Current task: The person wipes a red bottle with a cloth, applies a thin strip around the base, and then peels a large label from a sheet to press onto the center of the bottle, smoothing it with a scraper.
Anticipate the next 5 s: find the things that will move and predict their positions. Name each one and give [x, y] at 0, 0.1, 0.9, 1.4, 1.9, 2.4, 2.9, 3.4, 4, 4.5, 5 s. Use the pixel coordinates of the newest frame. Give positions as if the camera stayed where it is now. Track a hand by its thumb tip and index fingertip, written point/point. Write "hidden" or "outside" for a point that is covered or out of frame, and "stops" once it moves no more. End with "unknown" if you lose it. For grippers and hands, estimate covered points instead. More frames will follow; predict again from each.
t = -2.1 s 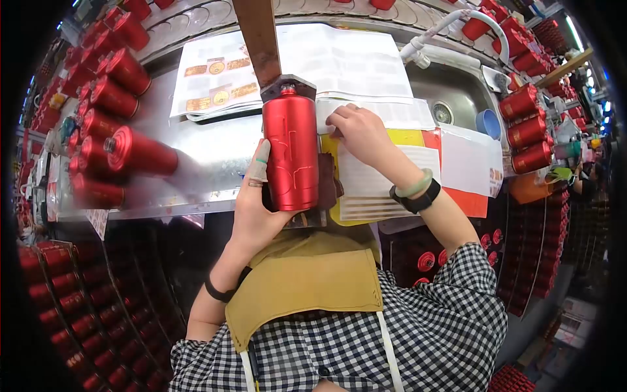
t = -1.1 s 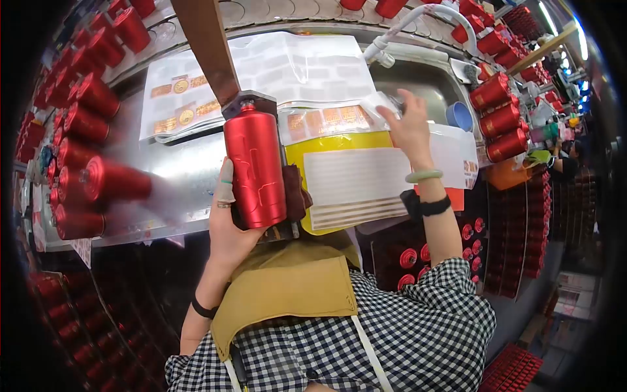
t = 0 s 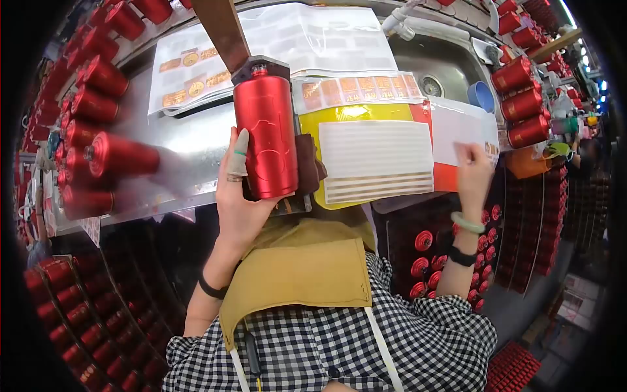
thin gold strip: hidden hidden [372, 140] [303, 166] [273, 194] [278, 194] [274, 194] [278, 192] stops
black scraper: hidden hidden hidden hidden [309, 191] [320, 188] [317, 188] [322, 186] [334, 181] [330, 181] [328, 182]
left hand: [289, 188]/[244, 130] [291, 190]/[239, 131] [274, 186]/[233, 142] [274, 186]/[238, 142] [267, 196]/[236, 148] unknown
right hand: [459, 147]/[460, 150] [388, 163]/[394, 161] [357, 124]/[360, 120] [318, 164]/[322, 161] [281, 192]/[291, 190] [290, 188]/[299, 186] [289, 187]/[296, 185] [292, 187]/[301, 186] [305, 185]/[313, 187] [302, 185]/[310, 187] [300, 185]/[307, 188]

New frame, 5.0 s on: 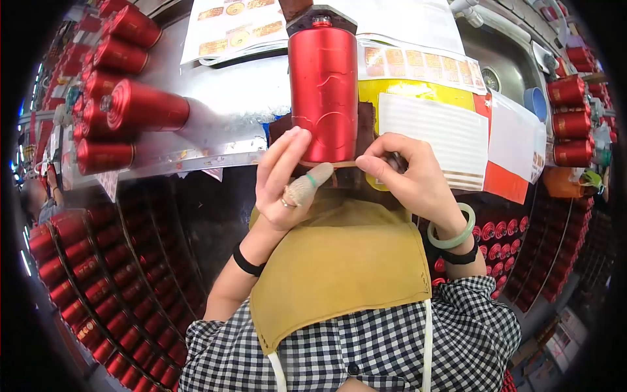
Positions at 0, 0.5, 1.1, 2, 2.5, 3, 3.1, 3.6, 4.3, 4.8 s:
left hand: [315, 161]/[320, 155] [314, 160]/[316, 155] [321, 162]/[320, 159] [321, 166]/[292, 131] [312, 163]/[293, 138] [317, 160]/[302, 140] [316, 160]/[308, 146] [317, 161]/[308, 145] [318, 159]/[318, 149] [320, 160]/[315, 157]

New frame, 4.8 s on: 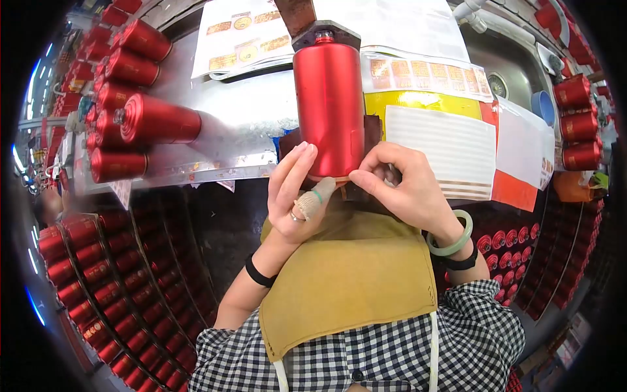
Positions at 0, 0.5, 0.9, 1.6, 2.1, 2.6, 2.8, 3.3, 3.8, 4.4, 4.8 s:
thin gold strip: [340, 179] [339, 177] [337, 179] [333, 179] [336, 179] [343, 177] [328, 180] [328, 172] [327, 173] [338, 172] [339, 171]
black scraper: [389, 173] [403, 166] [392, 178] [380, 177] [386, 176] [394, 177] [394, 175] [352, 187] [357, 183] stops
left hand: [325, 175]/[317, 173] [328, 174]/[318, 163] [330, 175]/[315, 155] [321, 175]/[321, 167] [322, 174]/[317, 156] [332, 177]/[343, 176] [336, 175]/[354, 175] [340, 177]/[325, 154] [333, 166]/[306, 129] [337, 162]/[319, 124] [340, 165]/[332, 130]
right hand: [359, 176]/[365, 177] [395, 156]/[393, 146] [377, 176]/[377, 161] [356, 178]/[369, 162] [367, 170]/[372, 163] [383, 167]/[385, 162] [396, 168]/[394, 154] [377, 197]/[365, 193] [368, 208]/[359, 200] unknown

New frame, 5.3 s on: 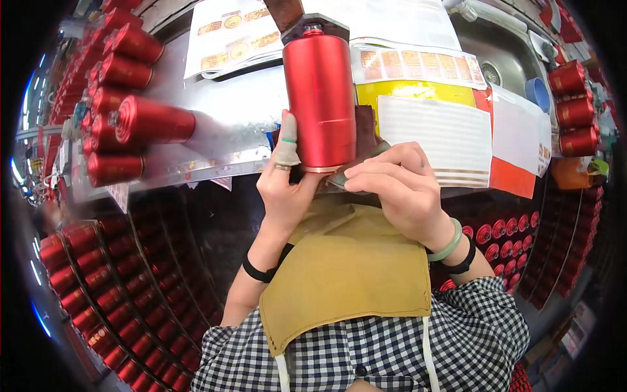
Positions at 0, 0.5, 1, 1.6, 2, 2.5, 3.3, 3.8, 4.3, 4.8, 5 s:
black scraper: [351, 170] [351, 168] [351, 178] [510, 107] hidden hidden hidden hidden hidden [557, 216] [554, 238]
large gold character label: [544, 156] [544, 156] [544, 156] [544, 156] [539, 157] [544, 159] [522, 103] [497, 62] [545, 72] [561, 181] [555, 205]
sheet of gold labels: [120, 196] [120, 196] [120, 196] [120, 196] [120, 196] [120, 196] [120, 196] [95, 177] hidden hidden [533, 31]
left hand: [329, 162]/[305, 120] [330, 156]/[303, 111] [334, 160]/[289, 107] [319, 161]/[280, 102] [316, 158]/[281, 104] [318, 158]/[282, 103] [132, 209]/[139, 213] [100, 190]/[100, 192] unknown
right hand: [368, 188]/[356, 184] [370, 182]/[357, 180] [376, 178]/[361, 179] [495, 97]/[501, 109] [548, 152]/[546, 163] [550, 157]/[554, 159] [500, 57]/[503, 58] [511, 49]/[515, 51] [558, 75]/[559, 73] [561, 192]/[564, 189] [558, 217]/[562, 215]

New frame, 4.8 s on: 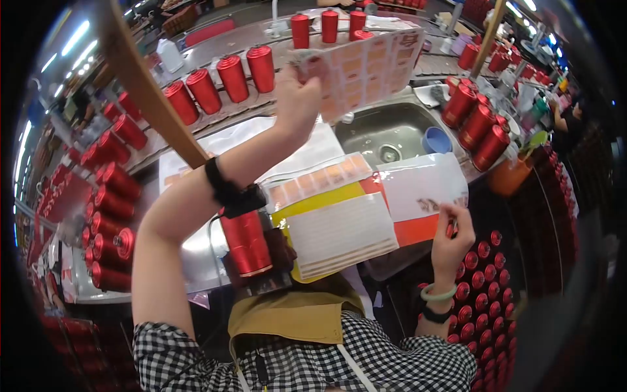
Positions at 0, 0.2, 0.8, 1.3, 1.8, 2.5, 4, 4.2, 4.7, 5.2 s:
black scraper: [452, 229] [461, 245] [395, 181] [345, 139] [249, 199] [251, 190] [252, 186] [266, 194] [263, 203] [262, 199]
large gold character label: [431, 205] [439, 224] [386, 153] [328, 156] [211, 220] [217, 210] stops
sheet of gold labels: [361, 74] [387, 102] [369, 148] stops
left hand: [316, 75]/[320, 61] [366, 90]/[354, 82] [242, 161]/[232, 118] [225, 230]/[213, 212] [231, 225]/[226, 206] [242, 226]/[224, 203] [243, 225]/[222, 204] [224, 212]/[216, 199] [227, 210]/[217, 194] [230, 211]/[221, 195]
right hand: [445, 210]/[445, 206] [455, 229]/[456, 225] [392, 143]/[393, 142] [338, 140]/[338, 137] [238, 206]/[233, 199] [235, 197]/[232, 189] [235, 193]/[234, 184] [247, 195]/[245, 184] [240, 209]/[244, 186] [244, 206]/[247, 187]

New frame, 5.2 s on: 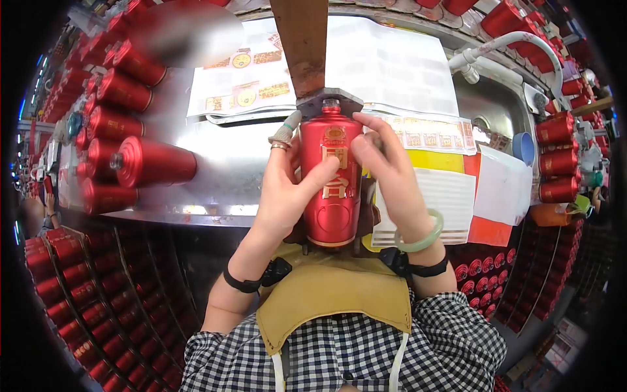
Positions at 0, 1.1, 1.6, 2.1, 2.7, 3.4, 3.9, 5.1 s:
black scraper: [378, 149] [394, 151] [382, 161] [381, 162] [389, 164] [386, 135] hidden [426, 149]
large gold character label: [334, 164] [330, 160] [331, 162] [330, 162] [333, 161] [337, 160] [334, 148] [336, 165]
left hand: [327, 154]/[306, 114] [346, 177]/[311, 125] [358, 184]/[320, 136] [360, 189]/[316, 135] [296, 162]/[311, 139] [324, 176]/[309, 136] [269, 158]/[310, 138] [328, 199]/[340, 147]
right hand: [350, 150]/[355, 117] [376, 148]/[374, 128] [351, 164]/[357, 133] [350, 167]/[355, 133] [390, 162]/[394, 139] [394, 132]/[391, 102] [323, 204]/[308, 191] [431, 145]/[439, 131]

